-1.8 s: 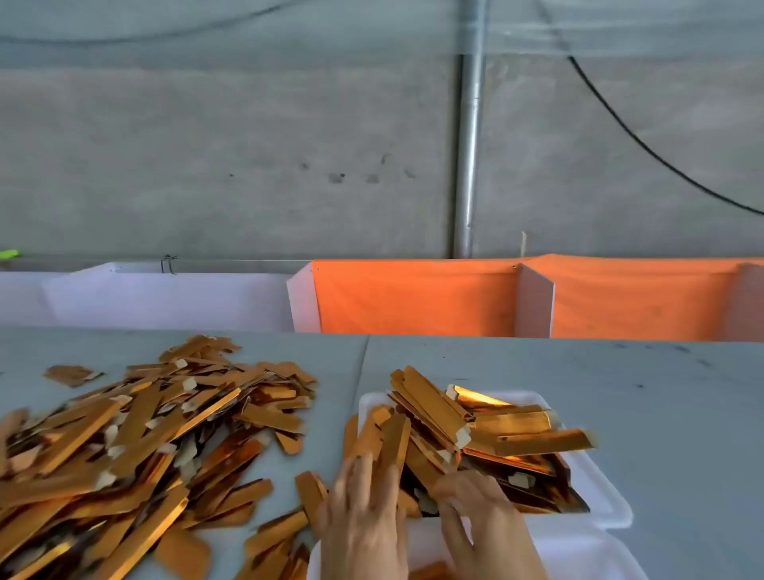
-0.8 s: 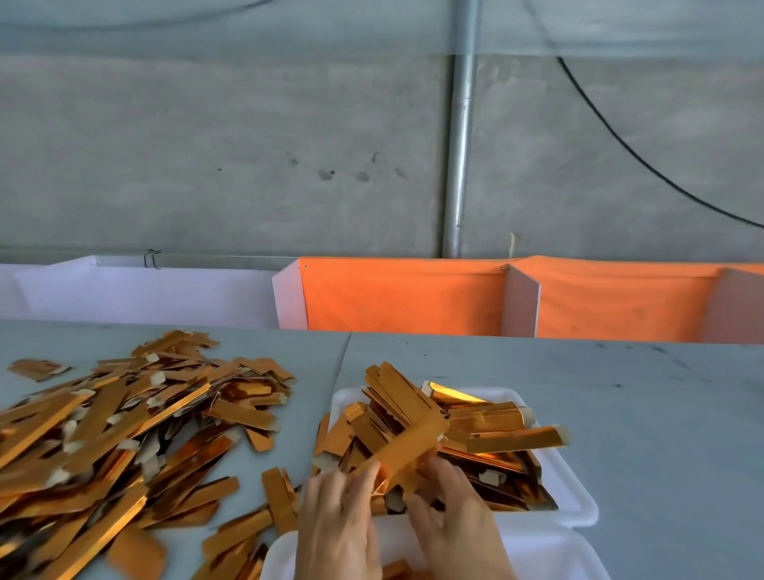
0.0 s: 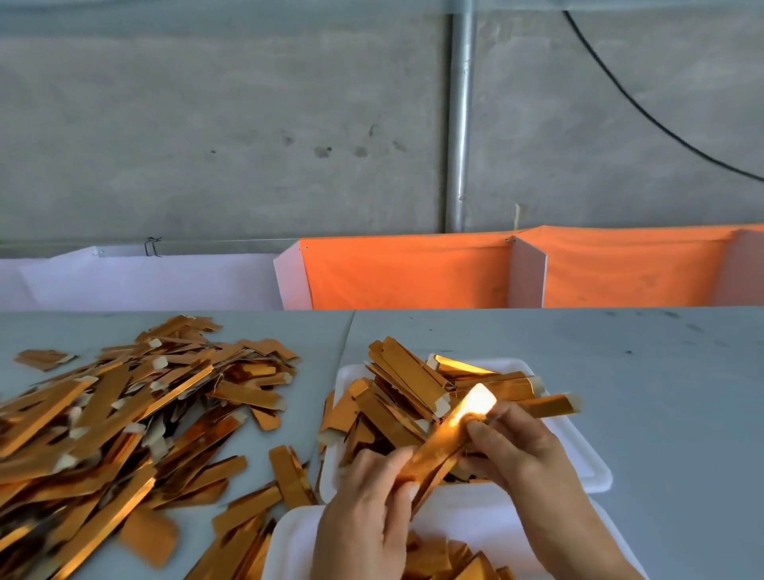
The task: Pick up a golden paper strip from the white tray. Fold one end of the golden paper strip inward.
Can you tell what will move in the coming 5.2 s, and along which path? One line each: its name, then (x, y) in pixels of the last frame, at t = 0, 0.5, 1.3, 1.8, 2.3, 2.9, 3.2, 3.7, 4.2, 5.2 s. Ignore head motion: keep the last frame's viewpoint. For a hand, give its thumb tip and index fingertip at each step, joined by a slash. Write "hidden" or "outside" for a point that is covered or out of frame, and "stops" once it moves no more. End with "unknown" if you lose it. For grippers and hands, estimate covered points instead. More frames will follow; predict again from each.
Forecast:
golden paper strip: (444, 439) (442, 459) (458, 463) (451, 449) (457, 447) (451, 461) (457, 467) (459, 483) (455, 489) (460, 514)
left hand: (419, 472)/(423, 433) (446, 448)/(465, 442) (457, 459)/(475, 426) (465, 480)/(449, 403) (480, 469)/(467, 403) (461, 478)/(461, 407) (467, 474)/(470, 419) (470, 495)/(487, 446) (484, 501)/(494, 470) (457, 477)/(488, 535)
right hand: (467, 421)/(458, 419) (482, 413)/(454, 404) (494, 420)/(489, 428) (499, 441)/(481, 438) (503, 448)/(477, 425) (487, 464)/(480, 453) (471, 472)/(477, 456) (479, 491)/(465, 489) (495, 485)/(478, 475) (533, 442)/(505, 474)

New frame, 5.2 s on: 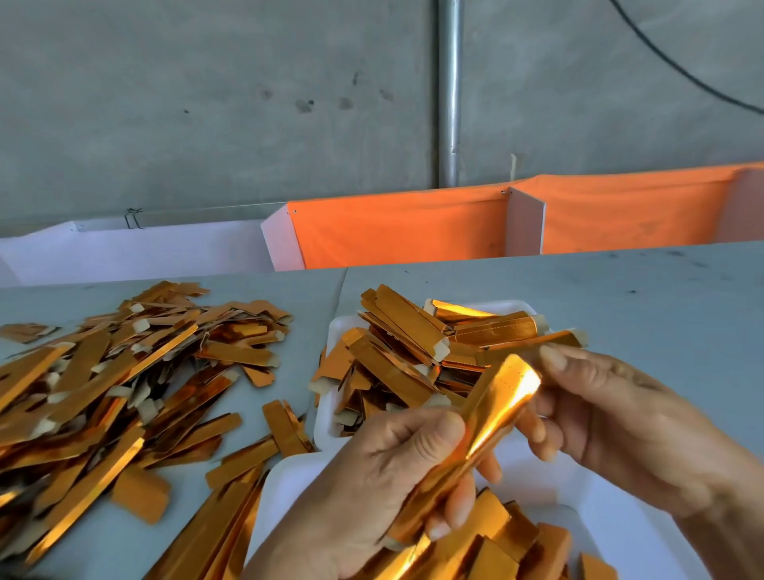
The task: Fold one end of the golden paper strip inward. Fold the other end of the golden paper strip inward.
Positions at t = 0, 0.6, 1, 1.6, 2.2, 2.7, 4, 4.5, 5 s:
golden paper strip: (466, 445) (453, 410) (454, 410) (462, 401) (478, 417) (464, 428) (470, 414) (465, 404) (466, 388)
left hand: (461, 406)/(497, 466) (484, 424)/(484, 376) (487, 431)/(483, 372) (475, 430)/(477, 364) (462, 400)/(502, 404) (442, 394)/(482, 388) unknown
right hand: (550, 358)/(515, 399) (556, 364)/(494, 380) (518, 393)/(495, 365) (519, 385)/(495, 371) (549, 349)/(503, 357) (553, 393)/(506, 367) (535, 365)/(493, 340) (530, 381)/(515, 376) (526, 378)/(499, 360)

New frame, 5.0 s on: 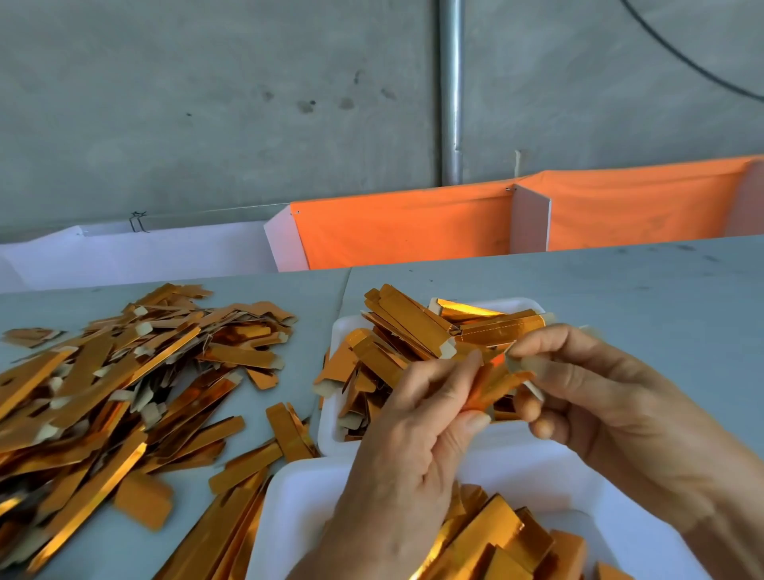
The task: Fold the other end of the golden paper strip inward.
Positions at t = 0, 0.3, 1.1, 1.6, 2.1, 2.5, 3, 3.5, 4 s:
golden paper strip: (475, 392) (465, 403) (459, 409) (462, 411) (462, 411) (462, 417) (459, 416) (444, 414) (453, 409)
left hand: (493, 408)/(499, 339) (487, 425)/(501, 358) (486, 437)/(494, 361) (483, 432)/(500, 372) (470, 430)/(492, 371) (472, 432)/(488, 367) (466, 432)/(491, 374) (458, 425)/(491, 378) (460, 426)/(494, 368)
right hand: (540, 381)/(510, 362) (530, 367)/(505, 365) (518, 381)/(513, 389) (504, 409)/(524, 394) (548, 404)/(493, 376) (500, 415)/(503, 400) (519, 405)/(507, 394) (505, 407)/(503, 396) (526, 392)/(489, 383)

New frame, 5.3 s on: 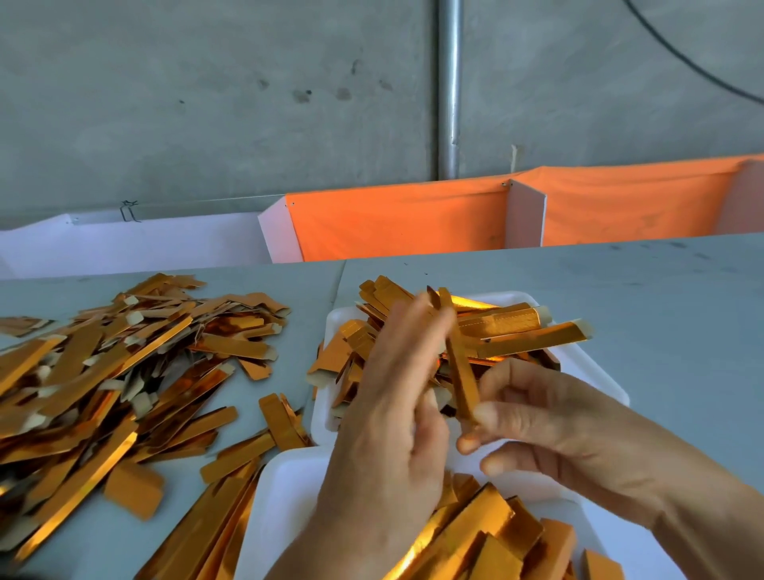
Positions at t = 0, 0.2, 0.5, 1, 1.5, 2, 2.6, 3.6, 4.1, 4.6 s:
golden paper strip: (458, 359) (419, 395) (444, 397) (457, 407) (459, 406) (464, 422) (456, 399) (449, 413) stops
left hand: (437, 389)/(462, 302) (442, 386)/(418, 325) (435, 385)/(450, 329) (462, 399)/(465, 330) (474, 403)/(472, 335) (474, 398)/(493, 378) (490, 413)/(492, 385) (490, 429)/(499, 368) (482, 439)/(493, 382) (477, 437)/(492, 387)
right hand: (470, 436)/(471, 416) (425, 488)/(447, 447) (497, 360)/(483, 368) (460, 398)/(472, 391) (481, 413)/(469, 405) (480, 411)/(464, 402) (498, 363)/(479, 376) (502, 377)/(498, 385) (489, 414)/(500, 407) (520, 403)/(493, 395)

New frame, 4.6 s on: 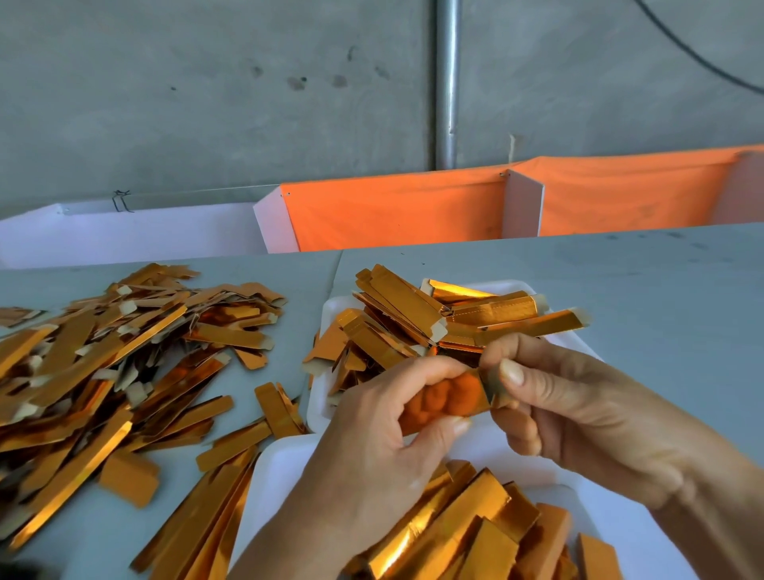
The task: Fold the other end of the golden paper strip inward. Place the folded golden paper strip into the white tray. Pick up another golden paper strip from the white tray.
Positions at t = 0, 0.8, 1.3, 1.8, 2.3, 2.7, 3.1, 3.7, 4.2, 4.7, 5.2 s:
golden paper strip: (442, 401) (445, 405) (443, 403) (444, 404) (446, 405) (452, 402) (490, 488) (460, 524) stops
golden paper strip: (377, 346) (377, 346) (377, 346) (377, 346) (377, 346) (377, 346) (377, 346) (396, 321) (482, 338) (517, 318) (486, 356)
golden paper strip: (330, 342) (330, 342) (330, 342) (330, 342) (330, 342) (330, 342) (330, 342) (351, 305) (385, 337) (462, 293) (419, 358)
left hand: (474, 422)/(489, 372) (476, 428)/(487, 371) (471, 428)/(488, 374) (471, 419)/(478, 358) (474, 421)/(483, 373) (475, 418)/(486, 366) (511, 442)/(510, 417) (399, 371)/(412, 354) (399, 385)/(396, 321) (399, 360)/(382, 310) (420, 352)/(409, 309)
right hand: (518, 386)/(491, 379) (506, 393)/(488, 383) (499, 398)/(476, 382) (478, 389)/(471, 380) (490, 378)/(477, 377) (504, 394)/(482, 387) (485, 338)/(491, 361) (411, 342)/(408, 332) (517, 321)/(501, 331) (551, 314)/(535, 323) (528, 346)/(502, 348)

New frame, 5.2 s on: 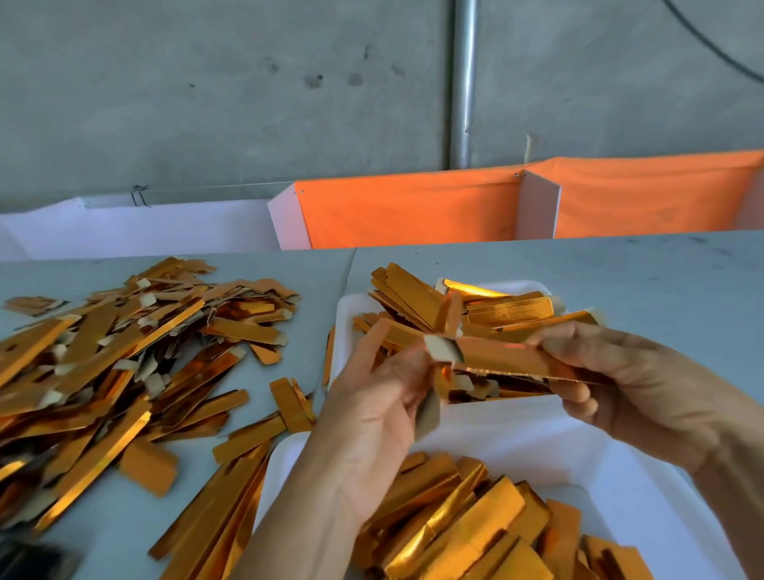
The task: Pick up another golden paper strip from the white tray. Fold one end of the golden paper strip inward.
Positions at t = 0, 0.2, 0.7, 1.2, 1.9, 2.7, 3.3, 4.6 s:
golden paper strip: (516, 359) (504, 365) (522, 322) (490, 335) (510, 373) (511, 388) (505, 393) (473, 376)
golden paper strip: (441, 359) (405, 351) (363, 342) (404, 349) stops
left hand: (442, 353)/(429, 309) (401, 360)/(376, 305) (356, 343)/(369, 325) (446, 350)/(420, 291) (521, 410)/(490, 344) (484, 375)/(479, 424) (479, 378)/(470, 392) (508, 388)/(474, 309)
right hand: (552, 349)/(524, 350) (549, 345)/(527, 341) (580, 298)/(574, 307) (592, 341)/(544, 348) (545, 357)/(529, 380) (522, 349)/(513, 373) (531, 327)/(530, 371) (491, 362)/(493, 356)

